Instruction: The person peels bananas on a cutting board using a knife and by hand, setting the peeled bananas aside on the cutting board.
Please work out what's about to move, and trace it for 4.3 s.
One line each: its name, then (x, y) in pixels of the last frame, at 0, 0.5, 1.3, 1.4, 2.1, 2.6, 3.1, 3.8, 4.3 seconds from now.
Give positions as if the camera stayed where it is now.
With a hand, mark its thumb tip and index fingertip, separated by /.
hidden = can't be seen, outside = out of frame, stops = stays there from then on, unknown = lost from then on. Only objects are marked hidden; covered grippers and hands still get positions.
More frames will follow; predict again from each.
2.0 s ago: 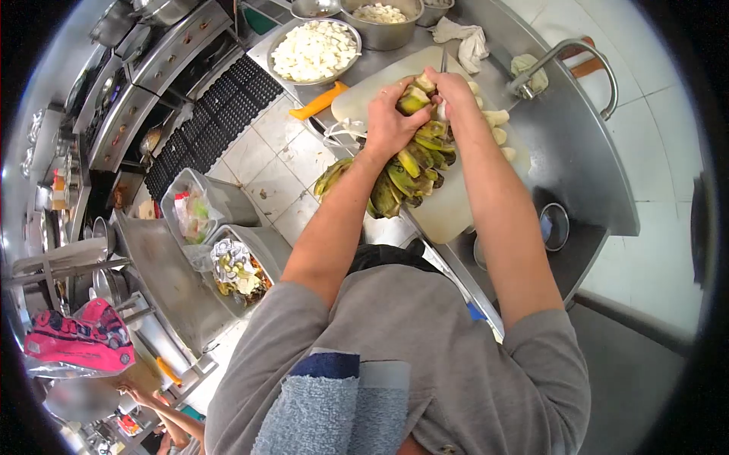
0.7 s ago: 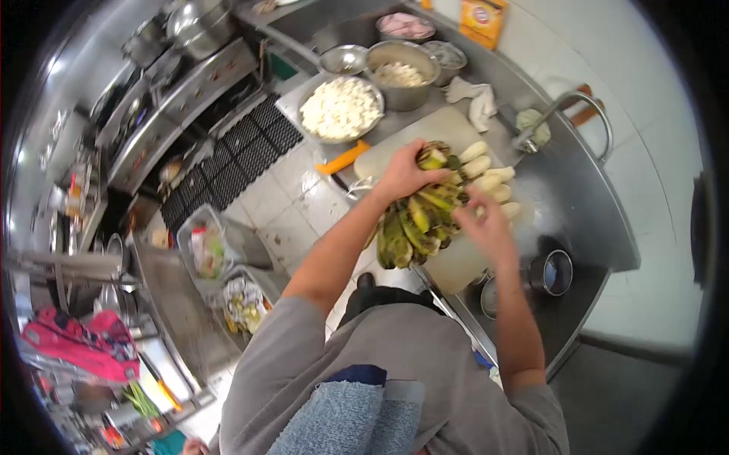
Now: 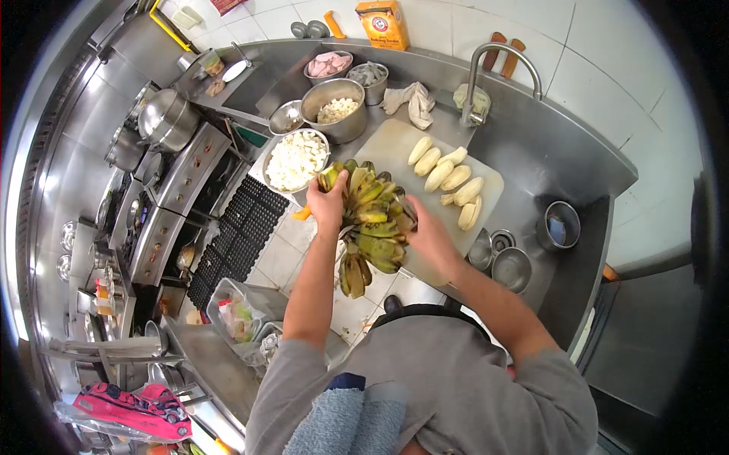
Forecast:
bunch of green bananas: (370, 222) (377, 198) (370, 205) (366, 204) (368, 212) (370, 212) (369, 210) (375, 205) (377, 205)
white-handled knife: (408, 212) (416, 167) (392, 189) (386, 189) (362, 194) (361, 195) (363, 197) (386, 221) (394, 227)
single banana: hidden (332, 169) (338, 190) stops
left hand: (344, 172)/(334, 177) (348, 167)/(330, 179) (350, 202)/(337, 176) (351, 202)/(338, 176) (349, 204)/(339, 178) stops
right hand: (404, 230)/(410, 197) (411, 177)/(406, 168) (379, 183)/(383, 162) (371, 200)/(378, 194) (365, 201)/(364, 198) (369, 203)/(361, 195) (368, 205)/(360, 191) (377, 222)/(367, 209) (376, 230)/(374, 224)

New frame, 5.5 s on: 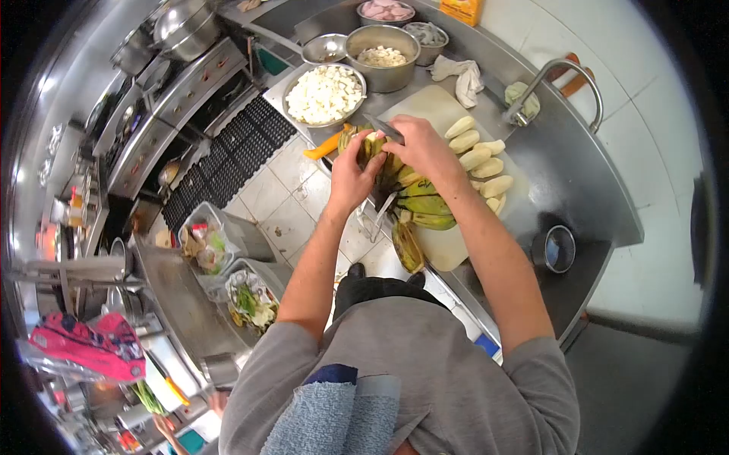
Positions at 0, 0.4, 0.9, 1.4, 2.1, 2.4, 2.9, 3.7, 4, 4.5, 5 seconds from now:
bunch of green bananas: (401, 182) (407, 185) (407, 181) (404, 185) (401, 185) (399, 185) (403, 185) (417, 186) (421, 181) (410, 182) (402, 179)
single banana: (371, 146) (366, 150) (371, 143) (367, 145) (368, 145) (369, 144) (373, 147) (376, 142) (375, 142) (368, 169) (364, 173)
left hand: (384, 155)/(372, 132) (381, 159)/(368, 137) (376, 156)/(366, 133) (377, 155)/(367, 133) (374, 156)/(367, 136) (374, 156)/(366, 135) (376, 159)/(369, 138) (392, 137)/(373, 130) (385, 140)/(373, 134) (365, 165)/(360, 158) (363, 180)/(348, 163)
right hand: (386, 145)/(387, 131) (380, 150)/(381, 136) (378, 138)/(387, 131) (378, 146)/(381, 131) (380, 144)/(378, 127) (382, 143)/(378, 124) (386, 145)/(388, 132) (392, 139)/(397, 135) (387, 138)/(394, 134) (384, 137)/(395, 131) (379, 128)/(388, 119)

